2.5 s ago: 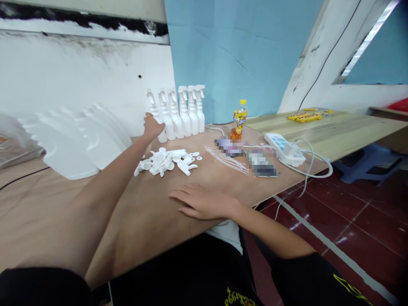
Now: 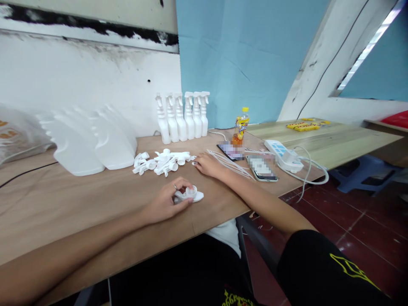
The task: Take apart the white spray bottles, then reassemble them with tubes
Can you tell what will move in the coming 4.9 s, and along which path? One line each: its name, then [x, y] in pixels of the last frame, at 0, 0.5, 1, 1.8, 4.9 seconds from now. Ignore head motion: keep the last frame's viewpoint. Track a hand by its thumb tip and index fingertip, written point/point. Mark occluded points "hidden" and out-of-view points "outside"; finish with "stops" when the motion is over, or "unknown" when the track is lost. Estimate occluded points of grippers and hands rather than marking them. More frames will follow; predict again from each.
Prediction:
small white ring gasket: [194, 159] [195, 158] [188, 188] hidden hidden
left hand: [191, 198]/[193, 192] [192, 199]/[192, 186] [191, 198]/[185, 187] [190, 199]/[192, 194] [189, 200]/[193, 190]
right hand: [194, 165]/[195, 164] [196, 158]/[195, 158] [194, 190]/[190, 194] [192, 198]/[194, 195] unknown

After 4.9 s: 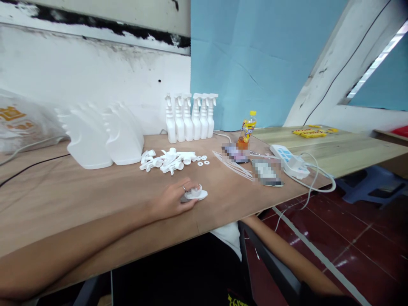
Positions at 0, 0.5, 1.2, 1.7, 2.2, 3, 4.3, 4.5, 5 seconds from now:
translucent dip tube: hidden hidden [222, 157] [222, 150] [201, 159] [222, 151] [240, 159] [228, 151] [203, 146]

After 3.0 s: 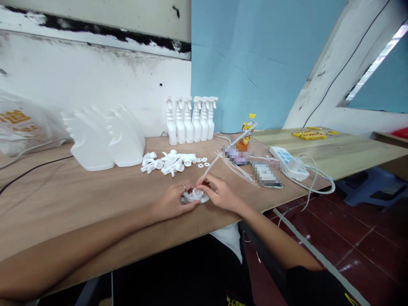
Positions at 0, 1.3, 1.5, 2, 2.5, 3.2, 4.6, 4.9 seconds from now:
white trigger spray head: [196, 196] [197, 196] [198, 195] [197, 196] [195, 195] [219, 172] [241, 156] [245, 156]
translucent dip tube: [222, 153] [240, 161] [228, 153] [204, 148] [188, 160] [196, 156] [211, 145] [216, 144]
white plastic bottle body: [87, 144] [87, 144] [87, 144] [87, 144] [87, 144] [87, 144] [127, 144] [130, 146]
left hand: [199, 200]/[199, 193] [200, 201]/[199, 197] [200, 201]/[198, 197] [201, 201]/[198, 196] [199, 190]/[194, 193] [99, 122]/[59, 109] [143, 145]/[151, 127] [145, 147]/[154, 130]
right hand: [198, 187]/[198, 188] [201, 189]/[201, 192] [200, 186]/[201, 190] [196, 189]/[202, 195] [206, 193]/[186, 183] [214, 177]/[214, 163] [247, 153]/[235, 149] [251, 153]/[238, 152]

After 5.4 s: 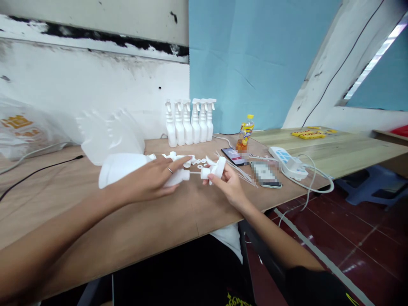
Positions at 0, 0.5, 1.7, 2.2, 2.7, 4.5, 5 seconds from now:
white trigger spray head: [215, 169] [206, 179] [205, 180] [164, 114] [126, 71] [147, 105] [150, 105]
white plastic bottle body: [137, 170] [143, 186] [148, 190] [144, 160] [148, 118] [158, 133] [159, 133]
left hand: [178, 183]/[191, 159] [192, 193]/[193, 184] [192, 193]/[200, 173] [172, 145]/[148, 119] [152, 82]/[141, 83] [162, 130]/[145, 119] unknown
right hand: [208, 175]/[210, 165] [196, 190]/[203, 175] [198, 190]/[202, 192] [280, 168]/[271, 170] [282, 169]/[273, 175] [278, 167]/[268, 172] [278, 167]/[268, 172]

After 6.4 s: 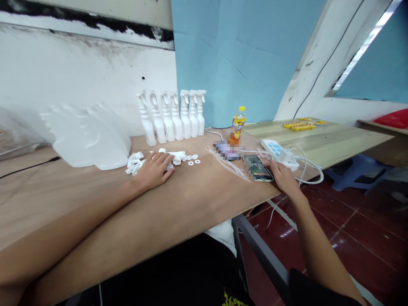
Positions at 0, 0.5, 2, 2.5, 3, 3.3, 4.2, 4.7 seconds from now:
white trigger spray head: [169, 166] [173, 165] [191, 182] [190, 186] [187, 188] stops
left hand: [173, 169]/[177, 158] [173, 170]/[178, 161] [181, 195]/[190, 188] [183, 198]/[191, 183] [184, 196]/[191, 183] [182, 192]/[190, 183] [186, 191]/[192, 184] [187, 193]/[191, 185]
right hand: [271, 161]/[263, 168] [272, 161]/[263, 168] [272, 162]/[265, 170] [273, 160]/[264, 166] [266, 154]/[257, 159] [269, 153]/[261, 164] [192, 169]/[188, 168] [191, 165]/[191, 166]

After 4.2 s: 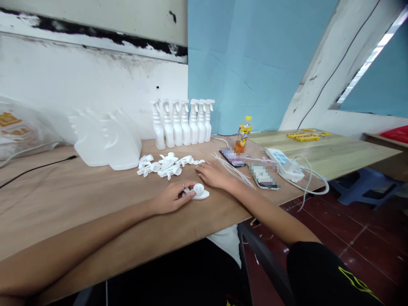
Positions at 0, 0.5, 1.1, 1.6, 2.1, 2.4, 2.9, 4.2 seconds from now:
small white ring gasket: [199, 168] [199, 169] [198, 176] [198, 186] [198, 188] hidden hidden hidden
left hand: [195, 194]/[200, 187] [196, 196]/[199, 188] [196, 196]/[199, 189] [196, 196]/[199, 190] [195, 196]/[198, 186] [196, 200]/[198, 188] [196, 199]/[200, 191] [198, 202]/[199, 191]
right hand: [199, 173]/[196, 172] [198, 170]/[198, 171] [200, 166]/[198, 168] [206, 191]/[197, 190] [206, 195]/[199, 193] [202, 198]/[199, 191] [202, 198]/[198, 194] [223, 168]/[223, 160]

